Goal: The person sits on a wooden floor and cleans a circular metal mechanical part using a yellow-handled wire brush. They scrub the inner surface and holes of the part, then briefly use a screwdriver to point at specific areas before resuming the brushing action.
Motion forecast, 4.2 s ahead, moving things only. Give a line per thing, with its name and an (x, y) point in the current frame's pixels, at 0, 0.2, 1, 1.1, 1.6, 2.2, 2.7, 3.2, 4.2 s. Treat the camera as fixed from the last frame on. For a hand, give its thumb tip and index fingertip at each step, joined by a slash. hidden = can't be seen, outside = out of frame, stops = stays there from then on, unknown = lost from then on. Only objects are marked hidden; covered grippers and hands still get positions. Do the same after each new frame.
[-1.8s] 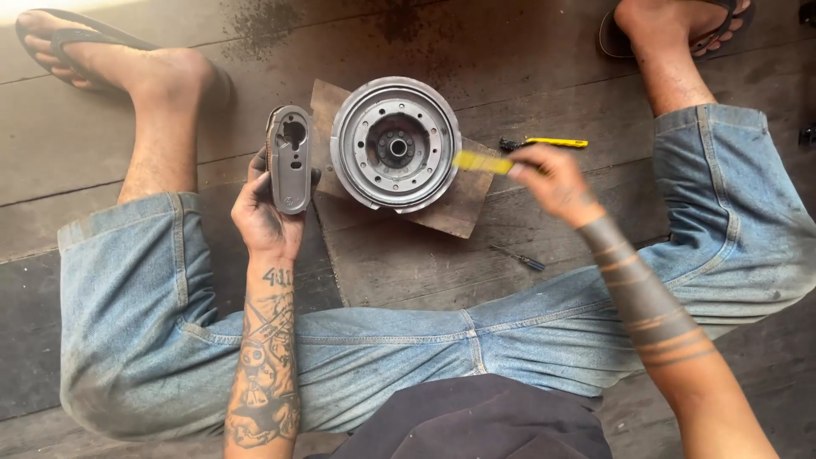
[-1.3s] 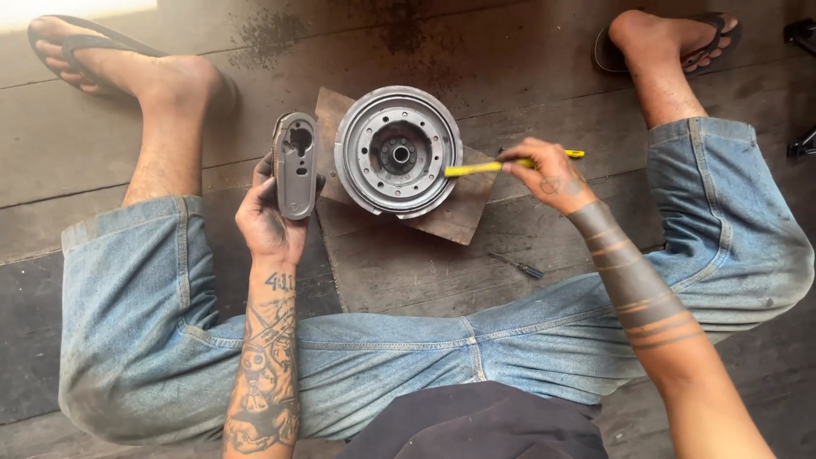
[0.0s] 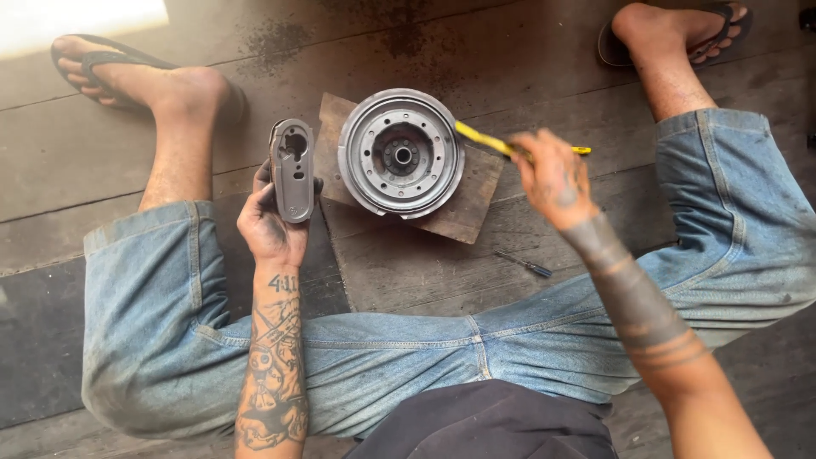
oval grey metal air filter: (293, 171) (297, 171) (252, 165) (253, 163) (247, 166) (250, 167) stops
yellow-handled wire brush: (498, 145) (491, 148) (422, 50) (411, 102) (460, 98) (421, 116) (479, 125) (439, 123) (461, 165)
left hand: (269, 187)/(273, 161) (274, 185)/(278, 160) (230, 187)/(226, 160) (231, 187)/(227, 159) (227, 190)/(223, 164) stops
right hand: (513, 161)/(511, 143) (505, 159)/(498, 150) (433, 47)/(421, 42) (423, 99)/(410, 99) (487, 98)/(462, 92) (438, 121)/(435, 116) (505, 139)/(491, 131) (450, 129)/(445, 122) (466, 182)/(470, 163)

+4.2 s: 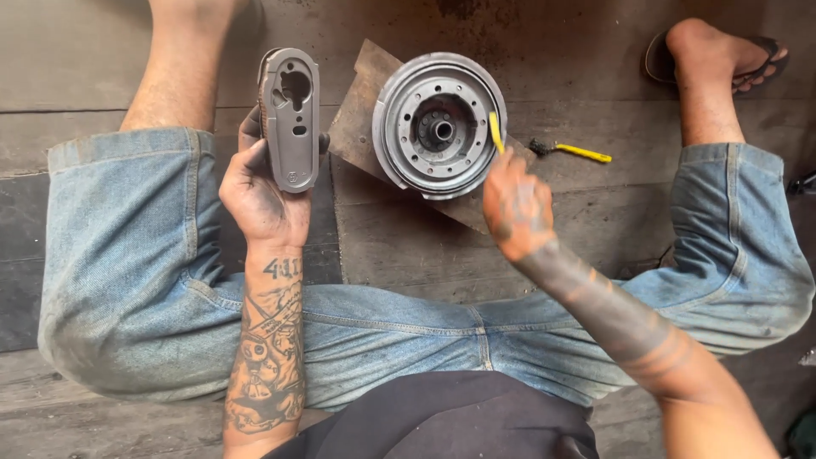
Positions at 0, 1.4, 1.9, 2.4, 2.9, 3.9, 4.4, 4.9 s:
yellow-handled wire brush: (501, 153) (497, 174) (496, 172) (493, 227) (546, 110) (459, 191) (499, 75) (439, 61)
left hand: (260, 141)/(264, 103) (273, 135)/(279, 104) (270, 137)/(274, 106) (278, 137)/(281, 107) (261, 137)/(262, 105) (269, 137)/(271, 102) (260, 144)/(259, 111) (264, 143)/(263, 111)
right hand: (503, 172)/(511, 153) (499, 199)/(501, 176) (493, 195)/(496, 171) (495, 246)/(486, 229) (566, 112)/(532, 116) (479, 203)/(462, 199) (501, 87)/(493, 69) (452, 54)/(430, 74)

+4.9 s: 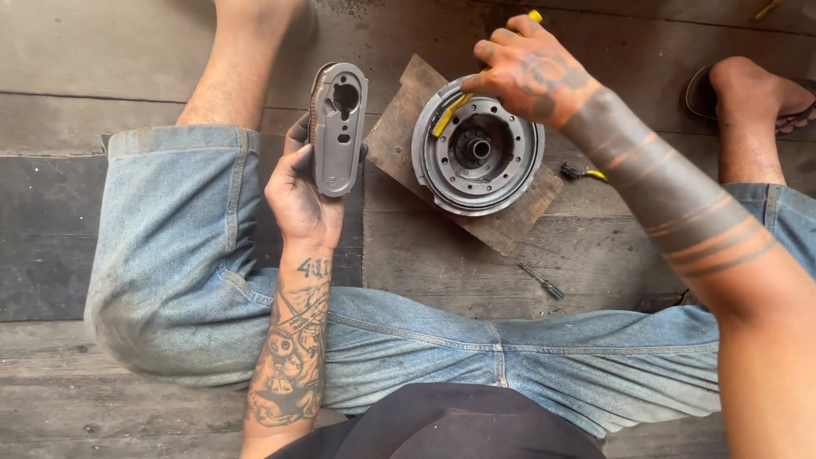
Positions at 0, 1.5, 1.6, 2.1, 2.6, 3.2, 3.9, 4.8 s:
oval grey metal air filter: (338, 129) (339, 131) (339, 131) (329, 132) (329, 135) (328, 138) (331, 140) (320, 137)
yellow-handled wire brush: (482, 79) (560, 184) (526, 259) (501, 164) (513, 137) (510, 154) (507, 154) (498, 167)
left hand: (309, 146)/(311, 115) (310, 148)/(315, 116) (310, 150)/(315, 117) (297, 152)/(303, 118) (300, 152)/(305, 119) (299, 157)/(302, 125) (299, 158)/(304, 122) (288, 156)/(292, 123)
right hand: (495, 74)/(472, 91) (566, 209)/(561, 176) (541, 264)/(536, 258) (505, 186)/(500, 165) (523, 144)/(516, 147) (529, 143)/(515, 153) (500, 152)/(501, 164) (521, 160)/(497, 164)

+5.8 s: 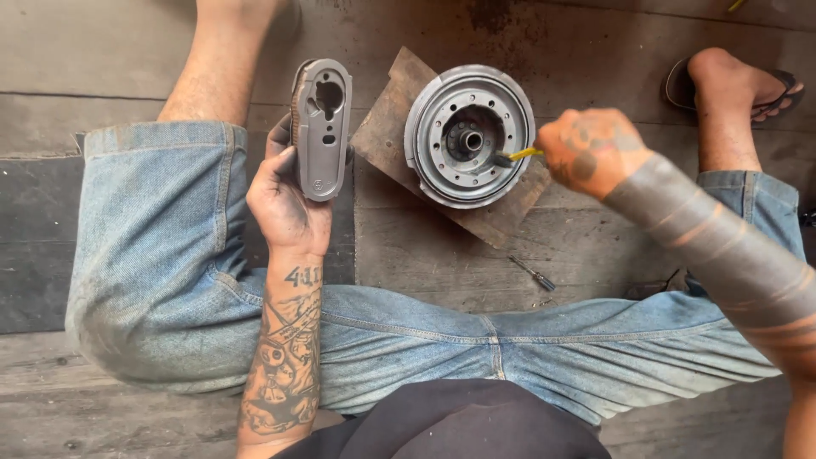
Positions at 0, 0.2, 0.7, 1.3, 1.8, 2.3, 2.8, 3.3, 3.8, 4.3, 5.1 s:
oval grey metal air filter: (321, 130) (321, 125) (323, 128) (323, 127) (322, 131) (327, 128) (334, 124) stops
yellow-handled wire brush: (539, 150) (489, 136) (576, 89) (509, 135) (540, 156) (501, 141) (530, 207) (547, 167) (523, 208) (512, 208) (536, 180)
left hand: (289, 148)/(295, 112) (293, 144)/(297, 109) (294, 146)/(296, 116) (293, 147)/(296, 111) (289, 150)/(295, 115) (296, 144)/(299, 114) (304, 142)/(309, 108) (306, 141)/(311, 110) (303, 141)/(310, 108) (309, 141)/(313, 110) (310, 139)/(314, 107)
right hand: (562, 143)/(565, 160) (521, 145)/(502, 143) (546, 100)/(574, 121) (510, 146)/(526, 146) (544, 153)/(561, 164) (506, 140)/(494, 136) (543, 221)/(521, 201) (563, 190)/(541, 168) (535, 212)/(513, 202) (526, 221)/(514, 209) (548, 199)/(539, 188)

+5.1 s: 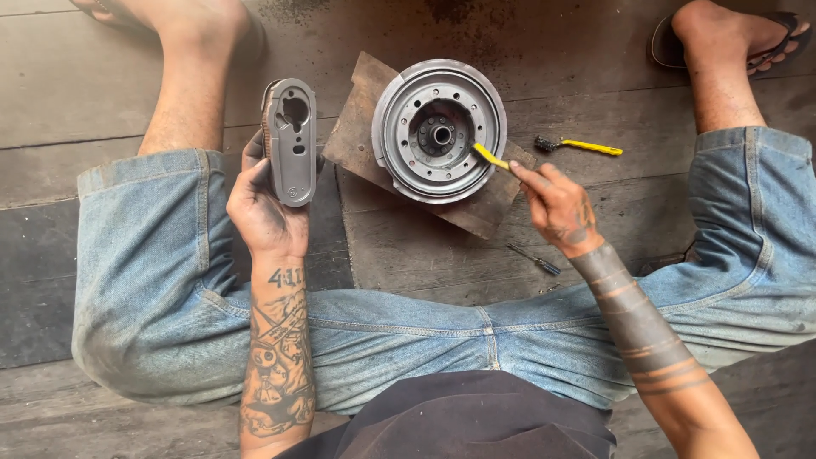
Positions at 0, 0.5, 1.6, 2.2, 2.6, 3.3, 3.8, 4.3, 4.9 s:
oval grey metal air filter: (291, 142) (296, 143) (293, 146) (294, 145) (288, 148) (287, 150) (299, 143) (292, 139) (306, 133)
yellow-handled wire brush: (510, 168) (502, 175) (465, 199) (454, 196) (509, 173) (456, 127) (463, 113) (507, 138) (489, 90)
left hand: (264, 159)/(266, 128) (266, 161)/(268, 130) (266, 166)/(268, 131) (264, 167)/(266, 132) (259, 170)/(261, 132) (258, 174)/(262, 135) (271, 162)/(276, 132) (265, 158)/(269, 131) (277, 150)/(285, 123)
right hand: (525, 186)/(514, 176) (517, 193)/(503, 177) (484, 220)/(467, 204) (471, 216)/(455, 199) (521, 194)/(511, 174) (475, 143)/(457, 125) (482, 129)/(459, 115) (525, 154)/(507, 141) (511, 103)/(484, 88)

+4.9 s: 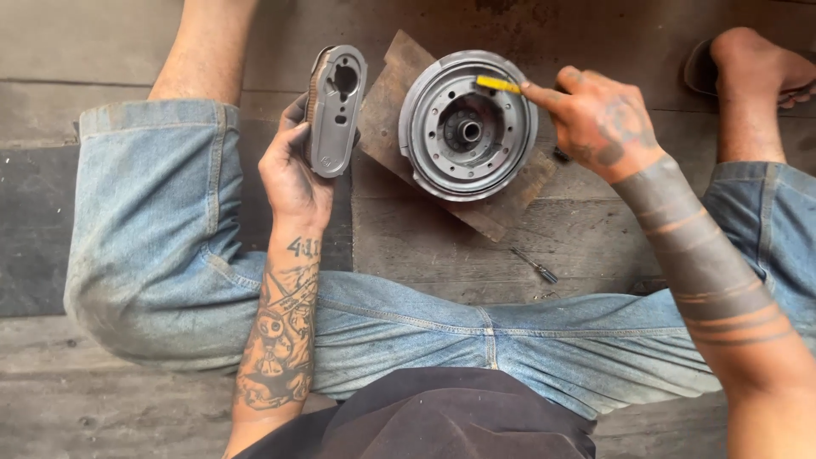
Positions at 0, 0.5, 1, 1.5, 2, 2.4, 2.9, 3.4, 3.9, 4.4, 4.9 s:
yellow-handled wire brush: (528, 91) (518, 112) (499, 166) (496, 159) (505, 153) (529, 129) (508, 164) (520, 157) (485, 168) (516, 135) hidden
left hand: (303, 125)/(314, 97) (308, 132)/(313, 103) (298, 135)/(306, 103) (297, 139)/(304, 105) (298, 137)/(308, 107) (301, 137)/(310, 106) (304, 138)/(312, 107) (308, 136)/(317, 108) (303, 139)/(313, 109) stops
right hand: (549, 107)/(523, 88) (537, 119)/(536, 127) (512, 183)/(518, 185) (504, 178)/(509, 174) (498, 155)/(510, 177) (551, 130)/(547, 136) (524, 175)/(508, 178) (544, 156)/(541, 169) (494, 177)/(496, 187) (532, 163)/(524, 173) (471, 176)/(473, 185)

